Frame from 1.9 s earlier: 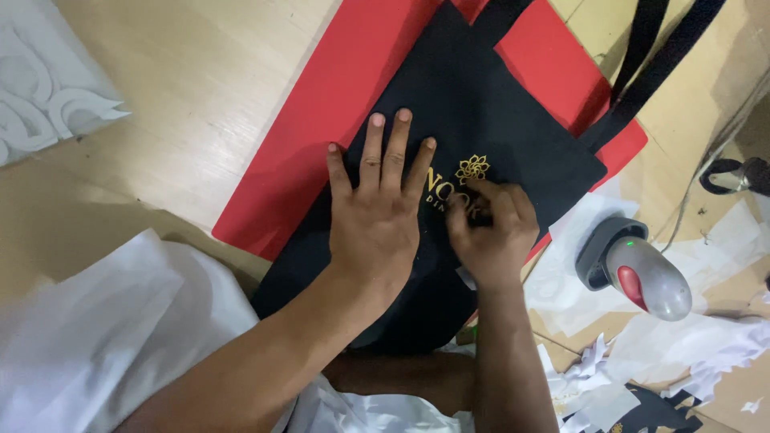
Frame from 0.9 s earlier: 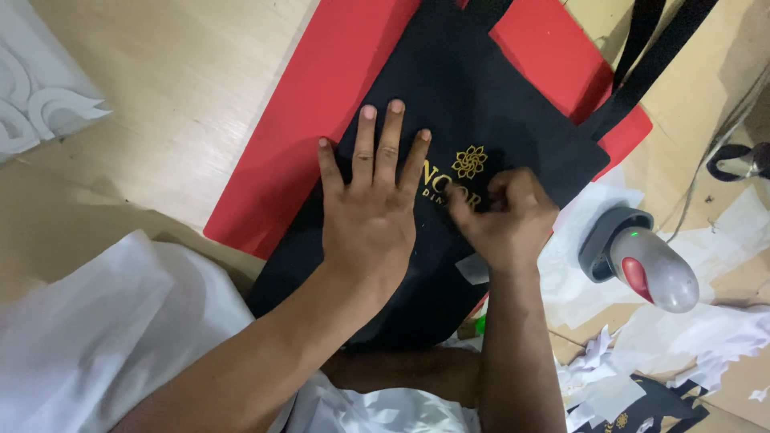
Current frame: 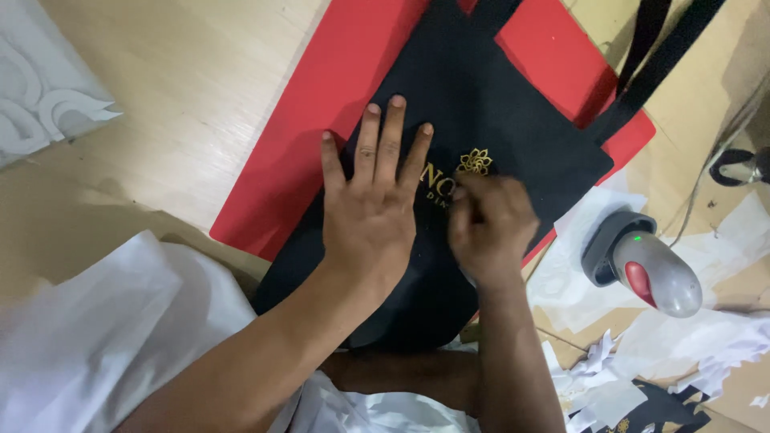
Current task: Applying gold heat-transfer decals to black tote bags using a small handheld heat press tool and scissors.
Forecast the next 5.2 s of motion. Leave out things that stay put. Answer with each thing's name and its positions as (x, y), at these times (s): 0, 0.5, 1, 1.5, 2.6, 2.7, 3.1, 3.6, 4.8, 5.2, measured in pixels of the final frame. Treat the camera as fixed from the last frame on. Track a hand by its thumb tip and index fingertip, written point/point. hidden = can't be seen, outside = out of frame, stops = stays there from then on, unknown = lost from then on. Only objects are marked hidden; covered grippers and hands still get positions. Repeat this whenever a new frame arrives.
left hand: (398, 192)/(426, 126) (411, 192)/(424, 123) (407, 194)/(421, 119) (415, 206)/(422, 122) (420, 203)/(426, 121) (419, 198)/(425, 120) (416, 198)/(429, 121) (413, 196)/(426, 120) (383, 199)/(425, 119) (400, 192)/(429, 118)
right hand: (467, 183)/(471, 172) (435, 199)/(442, 178) (429, 207)/(440, 177) (423, 206)/(431, 172) (425, 203)/(436, 165) (425, 202)/(435, 166) (420, 198)/(429, 174) (425, 192)/(445, 181) (469, 153)/(507, 122) (406, 308)/(405, 283)

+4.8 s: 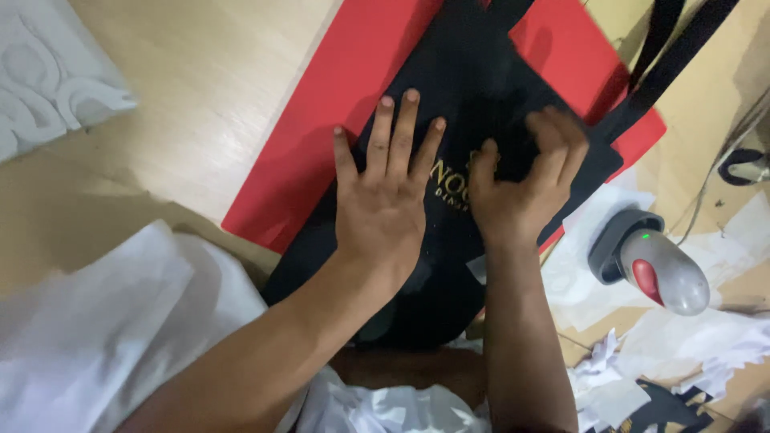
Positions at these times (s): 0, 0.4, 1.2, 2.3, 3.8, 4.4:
small translucent film scrap: (478, 269) (478, 269) (478, 269) (502, 268) (518, 255) (518, 255)
left hand: (395, 200)/(440, 121) (412, 194)/(444, 119) (437, 194)/(464, 145) (404, 229)/(412, 147) (438, 187)/(474, 135) (422, 207)/(471, 135)
right hand: (483, 156)/(523, 125) (414, 309)/(413, 284) (438, 259)/(444, 248) (516, 284)/(542, 267) (425, 250)/(427, 234) (428, 249)/(431, 227)

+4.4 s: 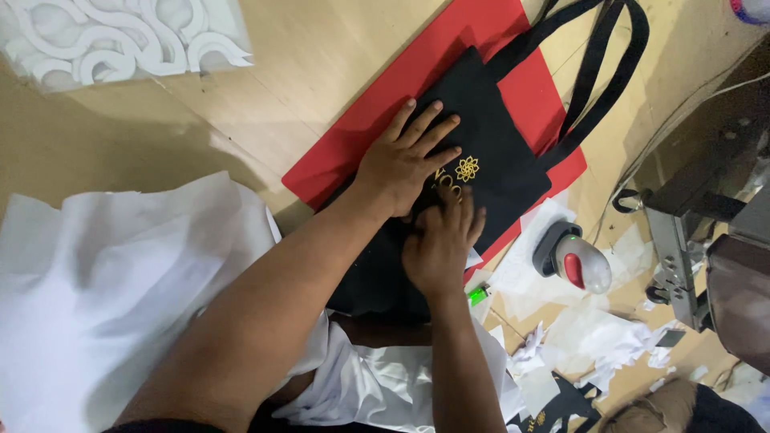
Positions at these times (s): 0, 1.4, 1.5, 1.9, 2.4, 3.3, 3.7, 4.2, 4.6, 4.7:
gold NOOR decal sheet: hidden hidden hidden hidden hidden outside (465, 416) (441, 401) (430, 396) (429, 410)
gold flower and OR decal scrap: hidden hidden hidden hidden (512, 431) (512, 431) (512, 431) (444, 352) (464, 383) (464, 383)
left hand: (410, 204)/(455, 150) (421, 233)/(457, 128) (419, 234)/(458, 128) (429, 208)/(441, 147) (262, 240)/(262, 220) (412, 401)/(431, 367) outside/(460, 401) (442, 410)/(442, 376) (433, 400)/(426, 380) (434, 407)/(421, 393)
right hand: (415, 237)/(420, 218) (459, 186)/(482, 150) (483, 188)/(512, 165) (484, 314)/(493, 299) (476, 397)/(479, 394) outside outside (453, 373)/(452, 373) (443, 407)/(445, 414) (414, 420)/(413, 428)

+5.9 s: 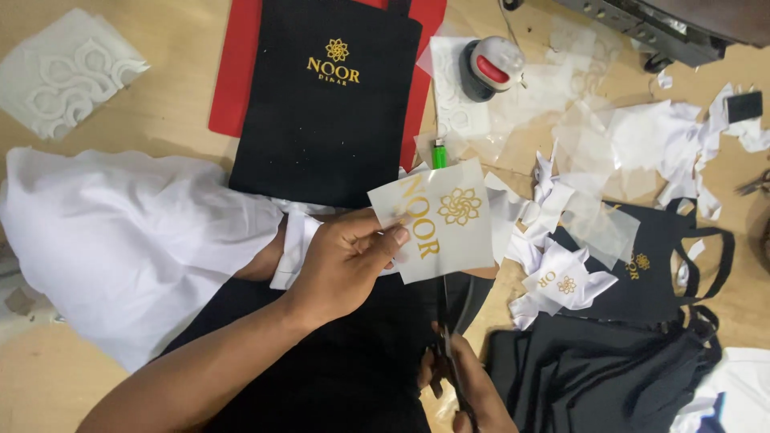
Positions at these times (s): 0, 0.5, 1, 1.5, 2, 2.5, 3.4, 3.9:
gold NOOR decal sheet: (436, 221) (430, 237) (429, 247) (434, 262) (438, 276) (432, 292) (375, 237) (365, 225)
black scissors: (446, 343) (446, 333) (446, 331) (443, 332) (444, 333) (446, 331) (477, 278) (459, 278)
left hand: (402, 235)/(416, 224) (399, 248)/(404, 248) (401, 259)/(402, 263) (405, 264)/(394, 281) (416, 282)/(407, 289) (420, 298)/(414, 302) (377, 245)/(378, 255) (363, 232)/(371, 238)
right hand: (454, 399)/(438, 323) (456, 416)/(445, 321) (435, 404)/(439, 318) (435, 402)/(431, 318) (438, 396)/(427, 317) (429, 383)/(425, 325) (446, 303)/(486, 286) (435, 307)/(465, 290)

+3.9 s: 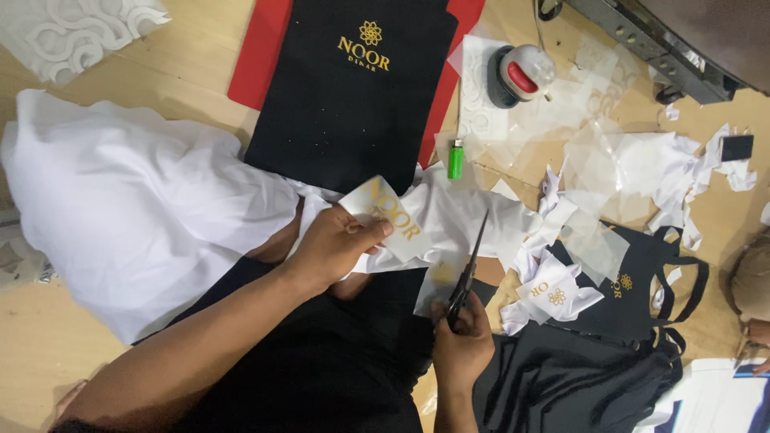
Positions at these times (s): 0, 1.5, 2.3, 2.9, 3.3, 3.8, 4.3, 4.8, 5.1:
gold NOOR decal sheet: (387, 219) (419, 244) (423, 265) (423, 263) (420, 271) (419, 276) (421, 281) (414, 281) (411, 283)
black scissors: (464, 284) (472, 323) (465, 324) (462, 325) (459, 326) (458, 327) (455, 326) (446, 328) (445, 329)
left hand: (387, 227)/(391, 233) (400, 252)/(404, 217) (411, 269)/(415, 235) (411, 264)/(419, 229) (410, 273)/(424, 232) (410, 275)/(421, 220) (413, 279)/(427, 220) (411, 293)/(427, 223) (414, 297)/(442, 246)
right hand: (436, 309)/(467, 295) (502, 397)/(459, 307) (503, 412)/(470, 322) (501, 410)/(472, 324) (503, 415)/(472, 326) (501, 415)/(470, 327) (500, 418)/(470, 327) (478, 410)/(461, 326) (475, 411)/(452, 326)

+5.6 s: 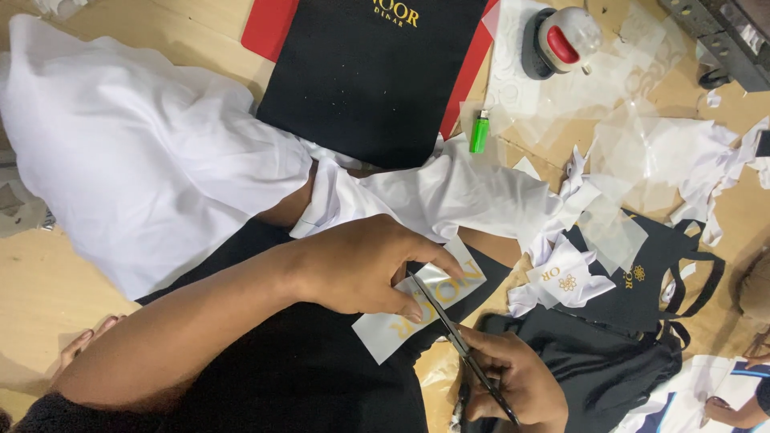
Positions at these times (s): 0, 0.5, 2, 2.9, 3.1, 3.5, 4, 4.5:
black tote bag with gold logo: (373, 46) (373, 46) (373, 46) (373, 46) (373, 46) (373, 46) (373, 46) (401, 27)
gold NOOR decal sheet: (431, 293) (456, 235) (444, 216) (605, 294) (597, 259) (456, 132) (412, 103) (429, 123)
black scissors: (458, 342) (547, 329) hidden (438, 342) (438, 342) (438, 342) hidden hidden
gold OR lettering offcut: hidden (405, 303) (376, 264) hidden hidden hidden hidden hidden
left hand: (411, 325)/(456, 278) (422, 304)/(462, 232) (231, 356)/(233, 356) (308, 197)/(340, 172) (300, 161)/(332, 122) (361, 80)/(378, 36) (451, 62)/outside (382, 83)/(374, 30)
right hand: (472, 423)/(450, 326) (522, 382)/(521, 322) (454, 235)/(454, 230) (592, 304)/(595, 296) (576, 277)/(581, 269) (466, 150)/(461, 147) (417, 114)/(424, 119) (441, 133)/(437, 133)

